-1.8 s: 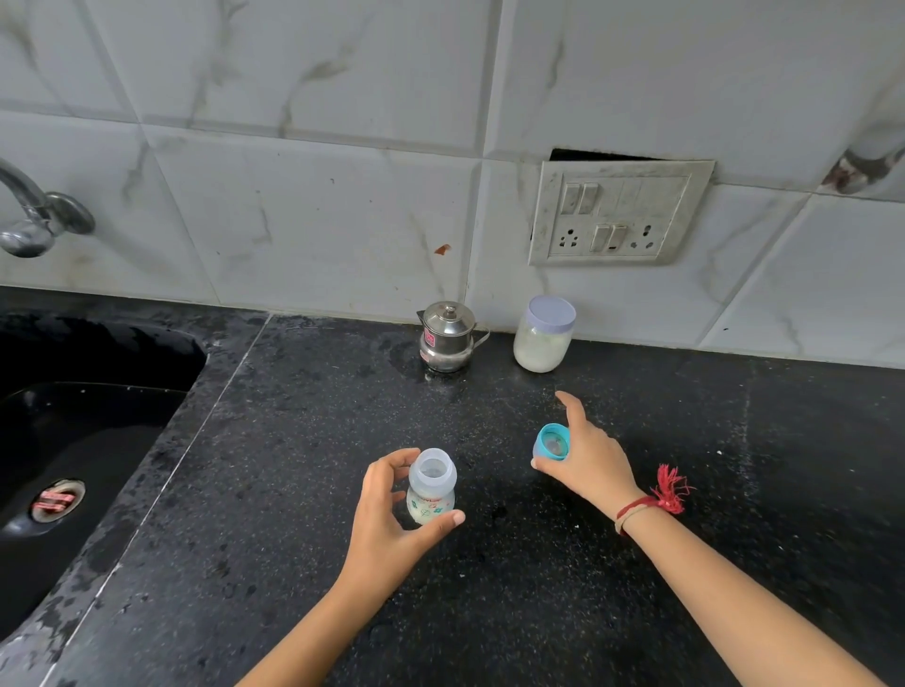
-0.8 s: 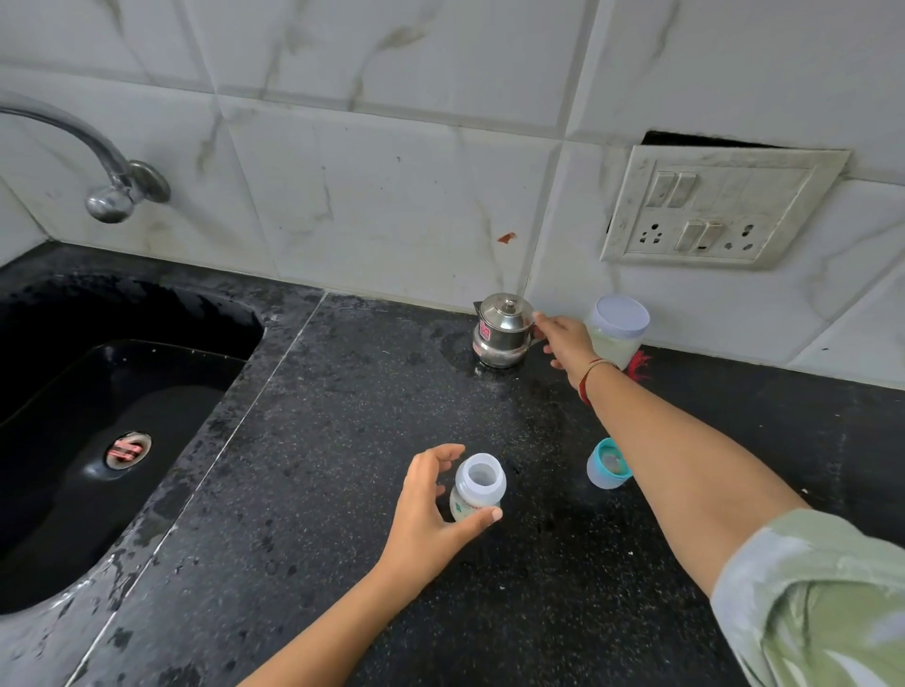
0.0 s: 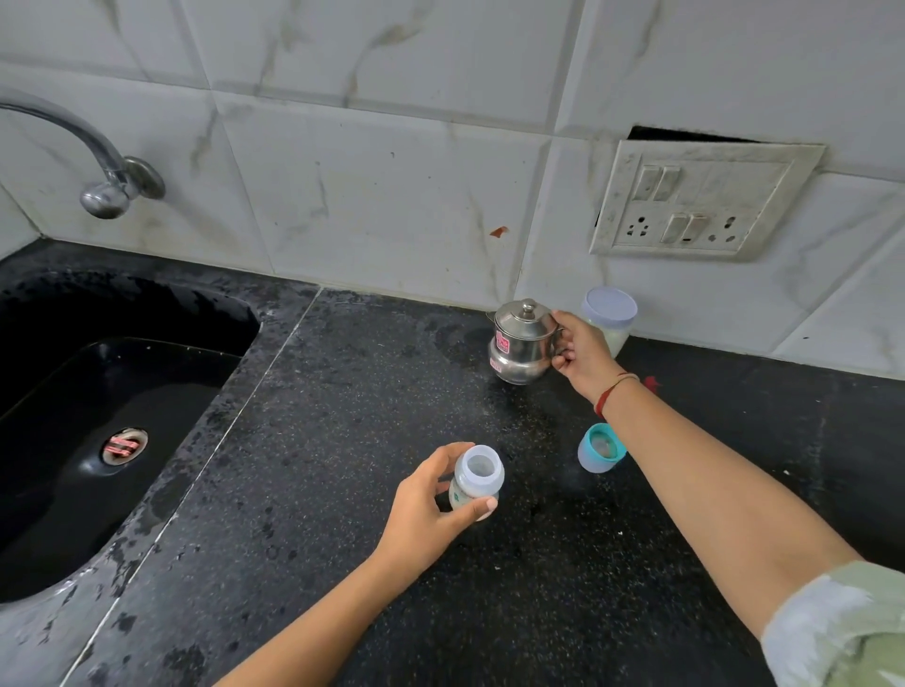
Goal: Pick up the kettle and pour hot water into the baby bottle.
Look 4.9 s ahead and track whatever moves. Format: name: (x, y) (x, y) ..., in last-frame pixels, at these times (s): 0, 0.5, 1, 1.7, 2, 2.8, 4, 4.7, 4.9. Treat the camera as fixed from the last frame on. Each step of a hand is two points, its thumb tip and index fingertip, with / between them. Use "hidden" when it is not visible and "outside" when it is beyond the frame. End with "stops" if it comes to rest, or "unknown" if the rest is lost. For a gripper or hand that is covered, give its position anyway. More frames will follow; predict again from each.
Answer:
small steel kettle: (522, 343) (550, 407) (539, 437) (517, 443) (517, 447) (509, 443) (500, 447) stops
right hand: (551, 315)/(554, 325) (544, 347)/(577, 373) (515, 382)/(568, 400) (489, 391)/(541, 407) (491, 391)/(550, 401) (479, 391)/(534, 410) (466, 396)/(518, 410) (460, 399)/(504, 413) (457, 400)/(505, 414)

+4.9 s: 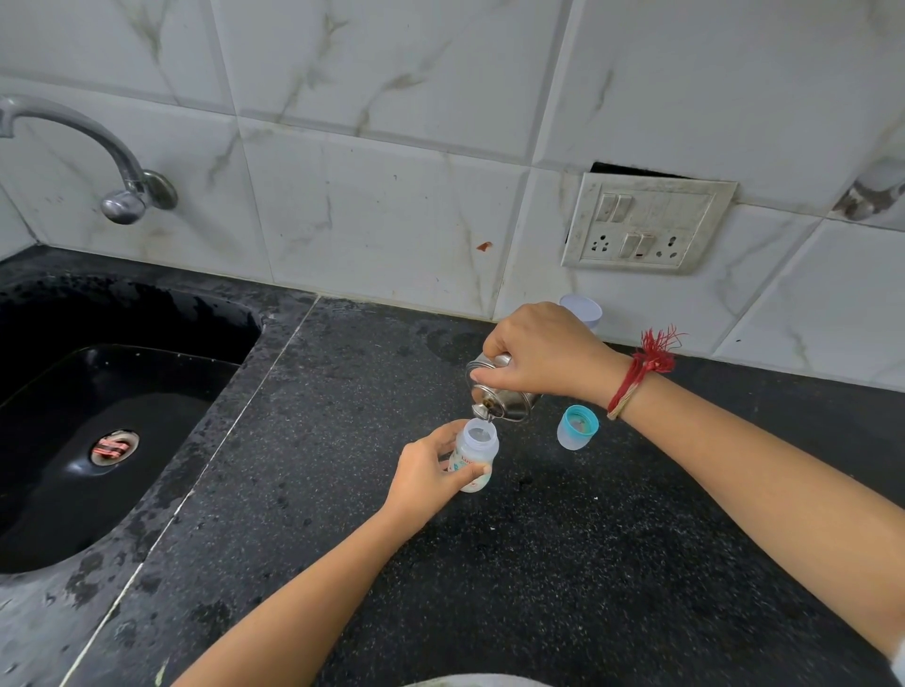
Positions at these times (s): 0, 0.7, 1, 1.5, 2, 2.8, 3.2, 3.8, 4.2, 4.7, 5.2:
small steel kettle: (503, 392) (499, 394) (498, 393) (497, 393) (491, 398) (503, 405) (525, 394) (517, 392) (502, 388) (494, 389) (491, 395)
right hand: (467, 363)/(505, 375) (466, 364)/(500, 375) (466, 366)/(510, 373) (468, 366)/(512, 367) (460, 372)/(507, 374) (477, 375)/(521, 378) (517, 350)/(545, 361) (493, 366)/(539, 374) (477, 362)/(527, 366) (467, 362)/(516, 370) (465, 368)/(514, 373)

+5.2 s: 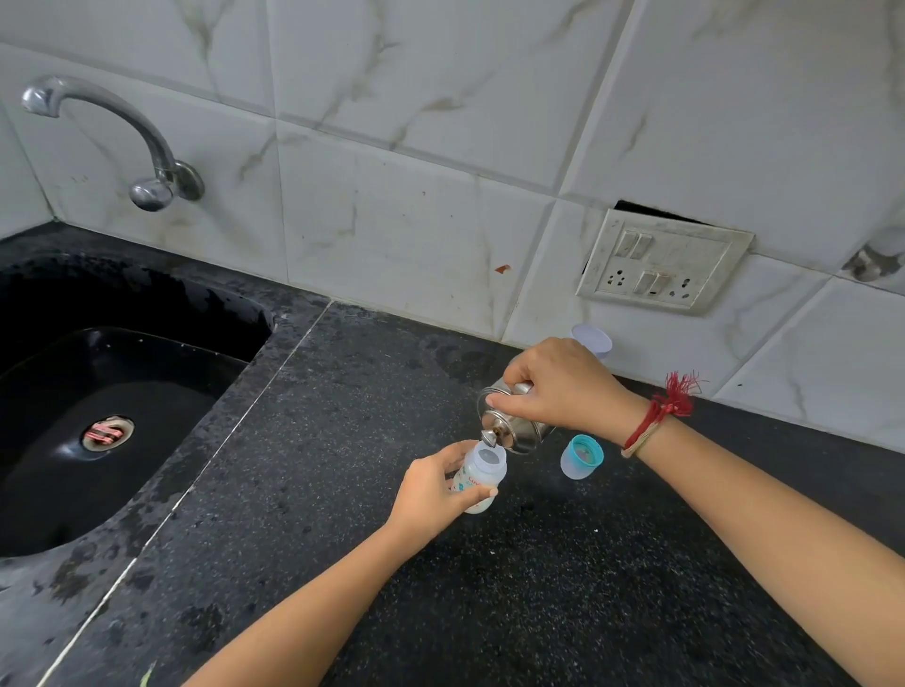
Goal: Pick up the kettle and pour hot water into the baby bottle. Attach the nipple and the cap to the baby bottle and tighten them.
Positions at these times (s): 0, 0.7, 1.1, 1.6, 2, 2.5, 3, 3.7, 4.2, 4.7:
small steel kettle: (515, 419) (516, 373) (504, 353) stops
bottle nipple with turquoise ring: (585, 452) (585, 452) (585, 452) (585, 452) (585, 452) (583, 448) (591, 451) (595, 457) (546, 407) (495, 450)
right hand: (487, 389)/(536, 400) (540, 342)/(540, 348) (528, 337)/(528, 346) (527, 337)/(526, 349) (539, 356)/(546, 376) (574, 467)/(567, 423) (580, 465)/(581, 440) (580, 467)/(583, 440) (528, 429)/(526, 396) (485, 474)/(482, 429)

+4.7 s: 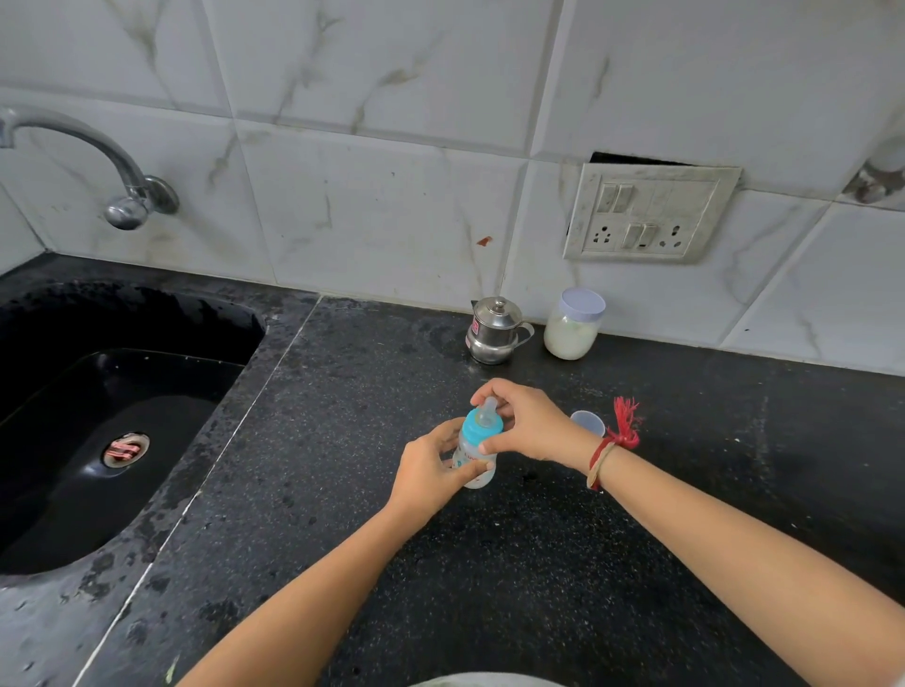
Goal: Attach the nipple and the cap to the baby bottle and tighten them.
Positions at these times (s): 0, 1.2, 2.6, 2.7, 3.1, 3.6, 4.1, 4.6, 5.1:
right hand: (478, 448)/(471, 405) (497, 454)/(465, 411) (481, 437)/(474, 413) (491, 434)/(469, 413) (486, 438)/(466, 414) (457, 427)/(492, 417) (486, 448)/(467, 419) (459, 443)/(491, 421) (479, 453)/(466, 420)

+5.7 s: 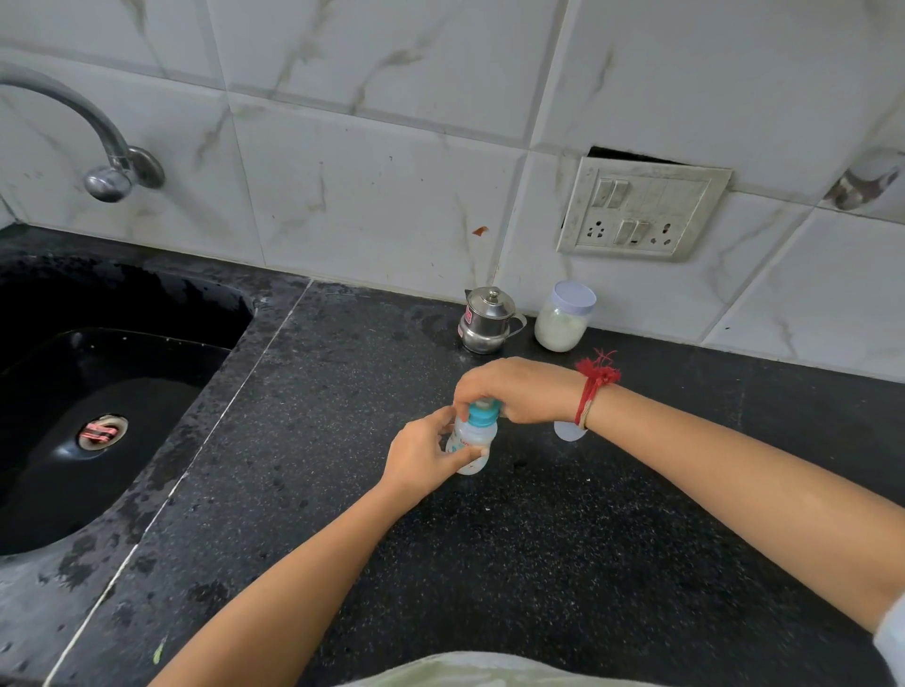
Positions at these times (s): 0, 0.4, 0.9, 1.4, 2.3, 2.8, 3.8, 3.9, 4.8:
translucent bottle cap: (568, 431) (568, 431) (568, 431) (568, 431) (568, 431) (568, 431) (568, 431) (577, 423) (511, 384)
right hand: (498, 407)/(465, 414) (487, 429)/(456, 407) (439, 422)/(496, 402) (442, 425)/(490, 404) (484, 427)/(459, 408) (464, 433)/(475, 402) (520, 387)/(534, 349) (561, 412)/(570, 375) (494, 407)/(482, 353)

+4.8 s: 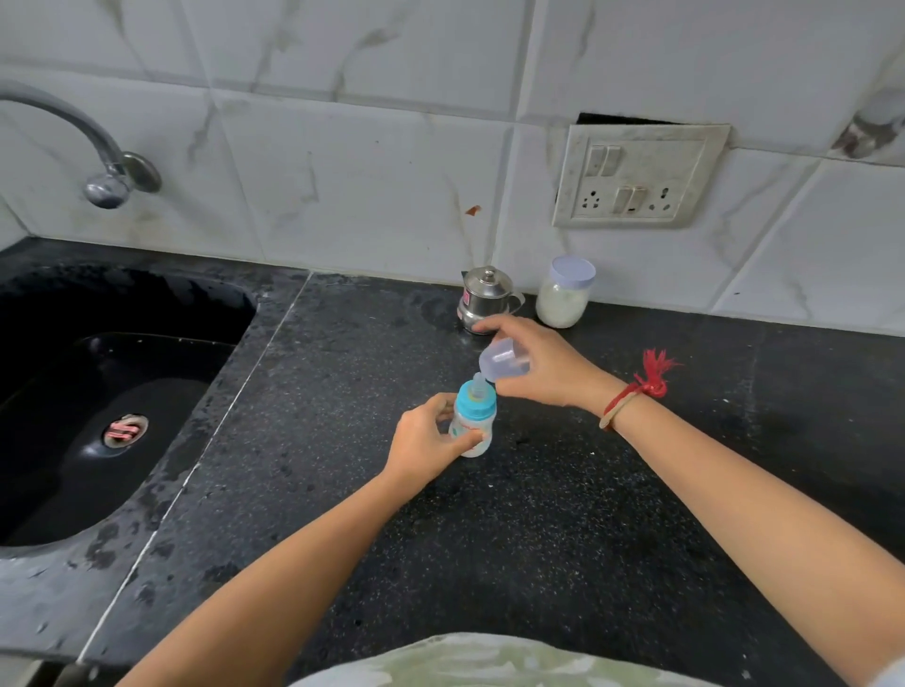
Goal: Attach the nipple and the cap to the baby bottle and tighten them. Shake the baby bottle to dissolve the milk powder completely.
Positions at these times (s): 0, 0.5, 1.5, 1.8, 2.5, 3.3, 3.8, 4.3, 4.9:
clear patterned baby bottle: (472, 431) (472, 433) (472, 433) (472, 432) (473, 437) (536, 391) (668, 268) (629, 258) (652, 156)
bottle nipple with turquoise ring: (477, 398) (477, 402) (475, 403) (472, 403) (477, 406) (555, 336) (749, 229) (698, 205) (758, 121)
translucent bottle cap: (503, 360) (479, 367) (479, 385) (474, 386) (482, 390) (569, 312) (813, 213) (764, 178) (844, 105)
left hand: (480, 435)/(463, 400) (482, 434)/(462, 398) (480, 435)/(462, 402) (479, 435)/(461, 401) (490, 443)/(474, 404) (557, 395)/(557, 344) (471, 297)/(474, 295) (486, 319)/(475, 308) (467, 327)/(458, 314)
right hand: (488, 384)/(474, 331) (469, 385)/(477, 333) (480, 411)/(463, 373) (479, 412)/(464, 373) (468, 425)/(469, 343) (516, 382)/(581, 269) (715, 230)/(812, 186) (674, 213)/(765, 154) (694, 124)/(785, 88)

